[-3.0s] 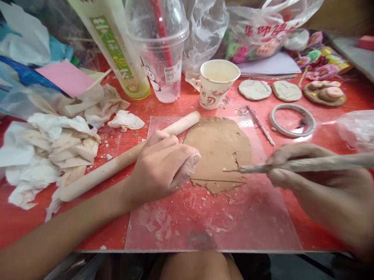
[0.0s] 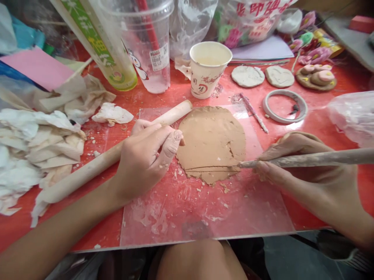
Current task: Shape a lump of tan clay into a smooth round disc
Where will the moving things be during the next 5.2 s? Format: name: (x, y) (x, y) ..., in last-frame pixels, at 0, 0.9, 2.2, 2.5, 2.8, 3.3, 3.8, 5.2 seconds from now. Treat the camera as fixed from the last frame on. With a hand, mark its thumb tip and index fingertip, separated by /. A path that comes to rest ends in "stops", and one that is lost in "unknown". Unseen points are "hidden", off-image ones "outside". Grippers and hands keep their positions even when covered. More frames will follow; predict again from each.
clay-smeared sculpting knife: (307, 160) hidden hidden (313, 183) (309, 181) (315, 187) (314, 196) hidden

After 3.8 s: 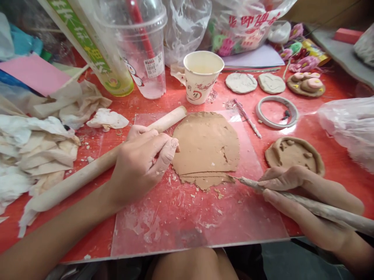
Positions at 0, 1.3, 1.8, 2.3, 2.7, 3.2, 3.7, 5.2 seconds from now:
clay-smeared sculpting knife: (304, 203) hidden hidden hidden (297, 199) (293, 204) (299, 197) (287, 212)

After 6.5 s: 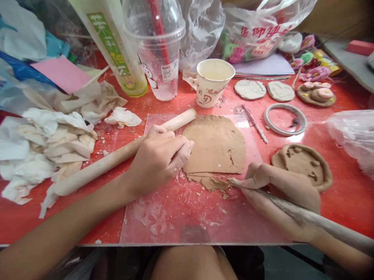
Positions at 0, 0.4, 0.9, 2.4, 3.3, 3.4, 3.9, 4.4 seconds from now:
clay-smeared sculpting knife: (295, 211) (281, 219) (276, 213) (265, 201) (260, 211) (257, 212) (255, 213) (279, 205)
ragged strip of tan clay trimmings: (211, 183) (208, 183) (209, 183) (209, 184) (202, 182) (198, 181) (197, 182) (221, 185)
right hand: (241, 190)/(256, 199) (233, 192)/(247, 201) (232, 188)/(241, 196) (225, 187)/(241, 198) (215, 186)/(219, 193) (214, 189)/(217, 197) (212, 189)/(215, 197) (246, 193)/(252, 202)

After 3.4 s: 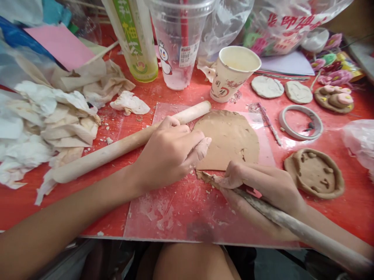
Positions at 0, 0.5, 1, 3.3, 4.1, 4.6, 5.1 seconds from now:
clay-smeared sculpting knife: (280, 217) (278, 218) (304, 212) (296, 118) (265, 111) stops
ragged strip of tan clay trimmings: (206, 178) (205, 179) (234, 184) stops
left hand: (208, 142)/(194, 154) (208, 143)/(194, 155) (208, 144)/(193, 156) (236, 190)/(232, 182) (238, 186)/(230, 186) (220, 166)/(230, 169) (233, 179)/(216, 180)
right hand: (229, 188)/(235, 198) (227, 188)/(232, 198) (264, 195)/(272, 206) (280, 113)/(264, 106) (281, 113)/(261, 103) (313, 92)/(292, 88) (347, 93)/(321, 89)

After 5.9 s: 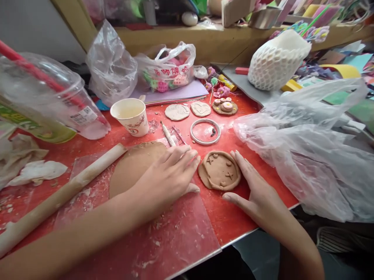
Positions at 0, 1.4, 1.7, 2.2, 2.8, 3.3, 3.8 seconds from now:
round rimmed tan clay dish: (220, 170) (220, 170) (220, 170) (225, 171) (227, 170) (201, 146) (133, 131)
left hand: (198, 188)/(198, 159) (189, 169)/(208, 167) (186, 169)/(206, 167) (200, 165)/(226, 158) (220, 163)/(228, 145) (200, 126)/(198, 137) (122, 143)/(121, 114)
right hand: (221, 189)/(234, 152) (221, 193)/(239, 151) (224, 189)/(237, 151) (234, 178)/(242, 149) (260, 176)/(257, 148) (238, 131)/(208, 141) (143, 118)/(133, 129)

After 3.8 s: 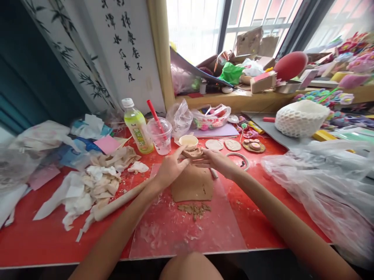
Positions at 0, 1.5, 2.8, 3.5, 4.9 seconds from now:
round rimmed tan clay dish: (194, 153) (195, 167) (196, 169) (196, 167) (194, 160)
left hand: (192, 159)/(191, 144) (190, 155)/(193, 157) (193, 160)/(191, 163) (190, 156)/(191, 156) (188, 159)/(189, 147)
right hand: (201, 148)/(194, 152) (205, 151)/(199, 159) (201, 155)/(201, 167) (205, 155)/(199, 156) (207, 151)/(204, 158)

